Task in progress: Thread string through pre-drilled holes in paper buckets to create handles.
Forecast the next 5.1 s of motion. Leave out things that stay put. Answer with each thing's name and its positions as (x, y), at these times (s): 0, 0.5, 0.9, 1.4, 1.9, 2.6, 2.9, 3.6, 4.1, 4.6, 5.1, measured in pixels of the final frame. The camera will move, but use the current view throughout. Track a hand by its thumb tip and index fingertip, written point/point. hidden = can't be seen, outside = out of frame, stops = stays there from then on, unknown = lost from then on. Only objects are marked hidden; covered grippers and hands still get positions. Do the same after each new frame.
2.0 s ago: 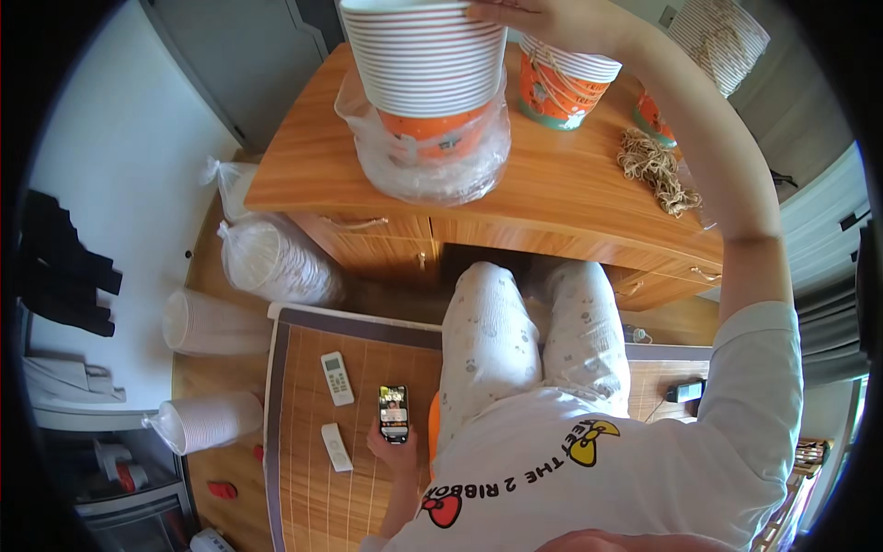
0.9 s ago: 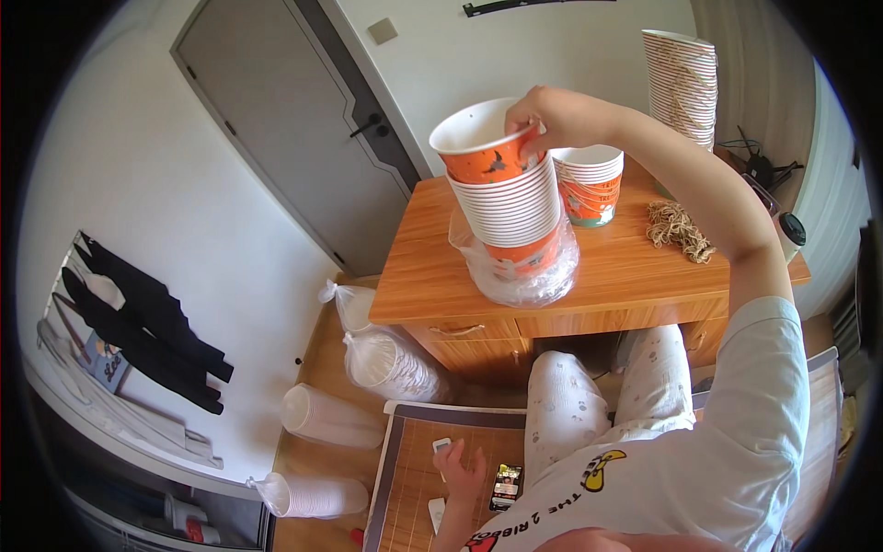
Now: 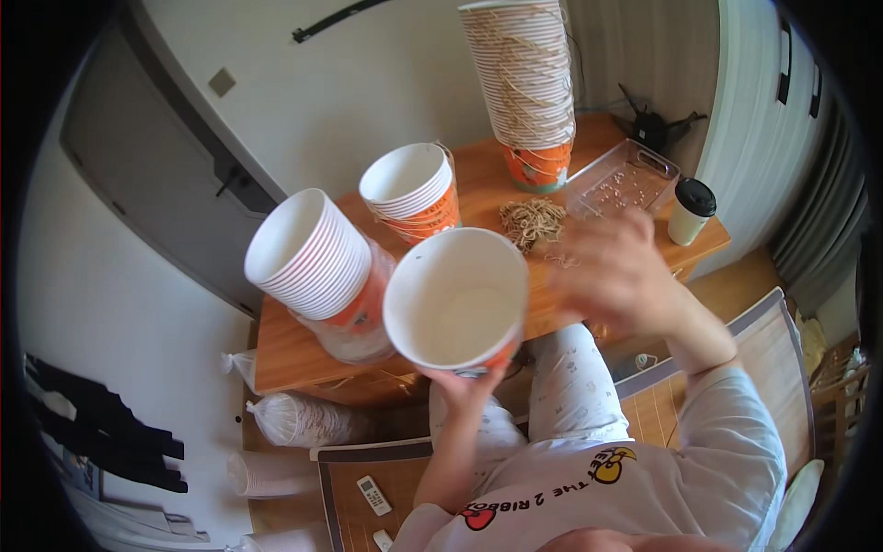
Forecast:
piece of twine: hidden (577, 246) (572, 225) (544, 129) (526, 109) (534, 124) (538, 130) (524, 278) (508, 374) (488, 386) (504, 381)
left hand: (506, 364)/(412, 334) (485, 362)/(398, 332) (490, 364)/(404, 328) (492, 356)/(406, 322) (490, 352)/(411, 318) (470, 361)/(388, 333) (464, 395)/(395, 367) (490, 410)/(476, 387) (510, 395)/(497, 370) (483, 390)/(494, 382) (493, 385)/(501, 384)
right hand: (574, 293)/(554, 273) (585, 247)/(586, 234) (579, 220)/(582, 215) (537, 90)/(535, 78) (511, 46)/(503, 11) outside outside (549, 9)/outside (517, 379)/(535, 337) (504, 401)/(510, 384) (503, 387)/(512, 347)

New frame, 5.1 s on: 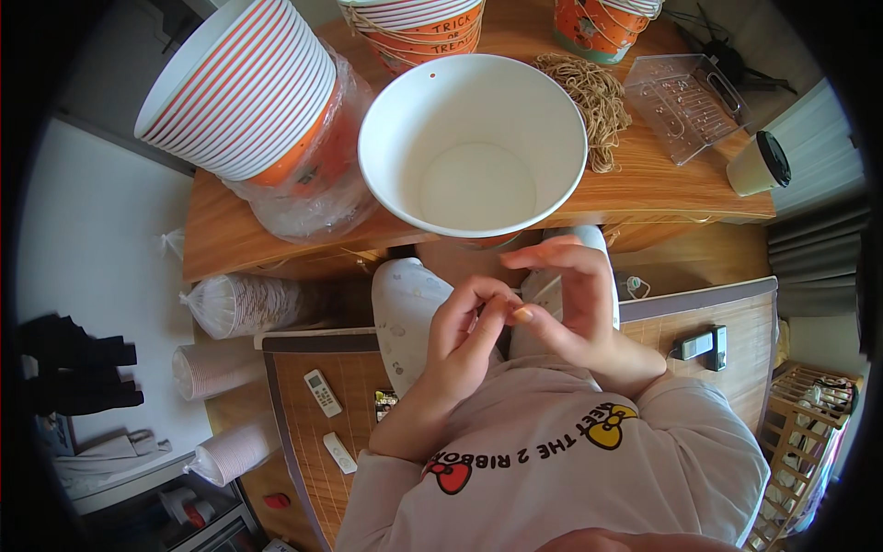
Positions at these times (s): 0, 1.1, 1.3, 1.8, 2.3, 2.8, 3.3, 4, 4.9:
orange paper bucket: (472, 149) (474, 148) (484, 154) (490, 158) (490, 160) (489, 159) stops
piece of twine: (516, 298) (513, 265) (499, 260) (499, 248) (508, 274) (503, 257) (507, 262) (534, 269) (506, 266)
left hand: (499, 302)/(509, 301) (505, 269)/(504, 274) (494, 272)/(491, 276) (483, 259)/(481, 262) (511, 265)/(489, 272) (488, 297)/(501, 269) (504, 273)/(512, 254) (505, 269)/(500, 260) (496, 281)/(485, 263)
right hand: (517, 310)/(548, 256) (559, 217)/(559, 179) (537, 239)/(529, 218) (535, 262)/(522, 225) (514, 277)/(484, 236) (536, 341)/(529, 321) (519, 302)/(538, 276) (599, 294)/(579, 300) (529, 294)/(536, 265)

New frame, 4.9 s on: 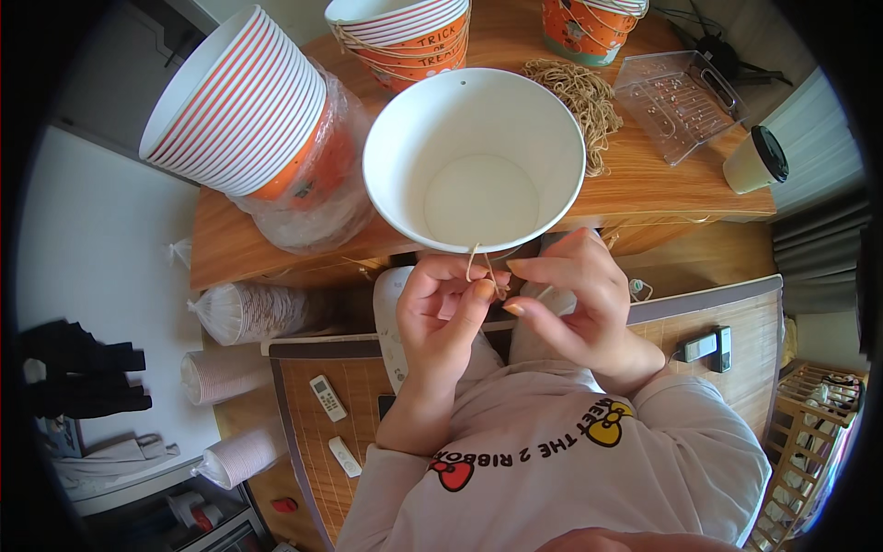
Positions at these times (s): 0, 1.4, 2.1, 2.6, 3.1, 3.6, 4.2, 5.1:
piece of twine: (490, 273) (472, 267) (474, 262) (475, 272) (476, 271) (478, 263) stops
left hand: (481, 288)/(470, 271) (466, 278)/(456, 267) (457, 285)/(452, 272) (464, 285)/(455, 273) (461, 277)/(454, 274) (470, 282)/(462, 279) (478, 283)/(456, 272) (476, 278)/(472, 271)
right hand: (514, 300)/(517, 272) (488, 290)/(489, 261) (483, 283)/(474, 265) (484, 281)/(487, 264) (487, 279)/(495, 269) (488, 286)/(485, 260) (492, 277)/(485, 260) (499, 265)/(508, 252)

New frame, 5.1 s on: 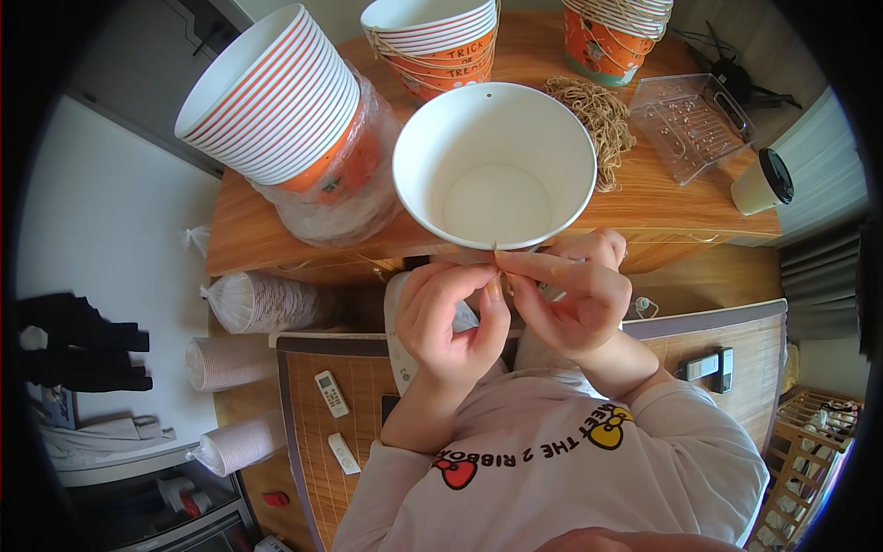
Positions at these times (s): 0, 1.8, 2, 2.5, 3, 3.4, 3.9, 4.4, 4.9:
left hand: (490, 279)/(487, 271) (489, 279)/(485, 272) (490, 280)/(486, 271) (498, 281)/(492, 269) (493, 277)/(485, 274) (496, 274)/(492, 269) (494, 277)/(489, 267) (503, 269)/(502, 254) (499, 269)/(496, 257)
right hand: (512, 268)/(522, 254) (511, 281)/(511, 256) (514, 279)/(522, 258) (512, 278)/(536, 261) (512, 279)/(520, 262) (522, 275)/(577, 256) (524, 276)/(578, 250) (521, 272)/(562, 242) (518, 267)/(555, 240)

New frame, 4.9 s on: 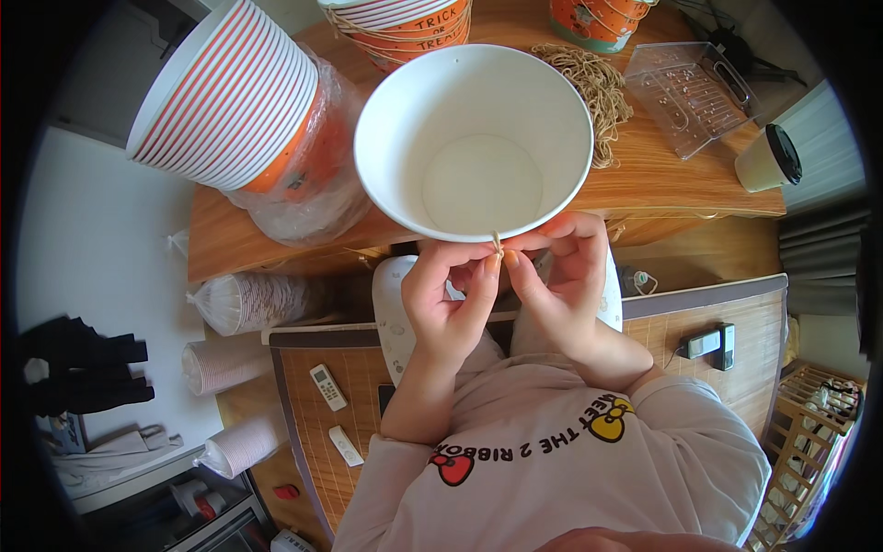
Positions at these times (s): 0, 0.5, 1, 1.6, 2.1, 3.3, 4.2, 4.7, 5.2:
orange paper bucket: (473, 145) (470, 142) (469, 147) (469, 146) (468, 141) (468, 142) (468, 141) (493, 150) (491, 256)
piece of twine: (498, 251) (500, 256) (498, 252) (502, 259) (498, 260) (506, 268) (507, 280) (501, 312) (525, 320)
left hand: (486, 260)/(482, 248) (490, 264)/(497, 250) (494, 268)/(494, 258) (490, 282)/(501, 273) (486, 276)/(501, 265) (486, 262)/(500, 255) (494, 254)/(509, 244) (460, 256)/(481, 261) (385, 366)/(410, 343)
right hand: (507, 258)/(548, 227) (511, 273)/(545, 238) (510, 267)/(540, 253) (505, 250)/(537, 247) (529, 280)/(571, 266) (527, 279)/(586, 269) (510, 316)/(545, 314) (540, 382)/(564, 371) (638, 266)/(662, 252)

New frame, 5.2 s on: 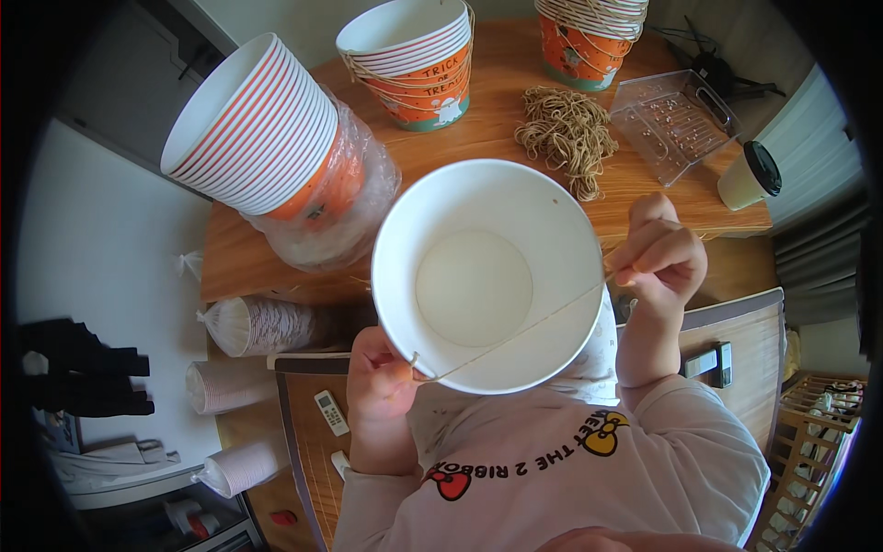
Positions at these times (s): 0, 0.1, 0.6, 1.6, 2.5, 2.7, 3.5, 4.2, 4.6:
orange paper bucket: (487, 276) (489, 290) (492, 337) (472, 213) (470, 203) stops
piece of twine: (517, 333) (512, 333) (492, 358) (495, 270) (552, 266) (563, 267) (564, 214) stops
left hand: (394, 375)/(417, 356) (388, 379)/(412, 365) (366, 361)/(390, 360) (501, 303)/(545, 279) (405, 310)/(431, 320) (392, 326)/(420, 343) (472, 338)/(489, 340) (456, 310)/(448, 314) (454, 290)/(448, 296)
right hand: (616, 281)/(638, 269) (608, 276)/(627, 265) (609, 318)/(619, 300) (535, 340)/(555, 329) (569, 291)/(574, 278) (575, 282)/(579, 266) (490, 351)/(512, 310) (507, 348)/(544, 299) (524, 325)/(545, 314)

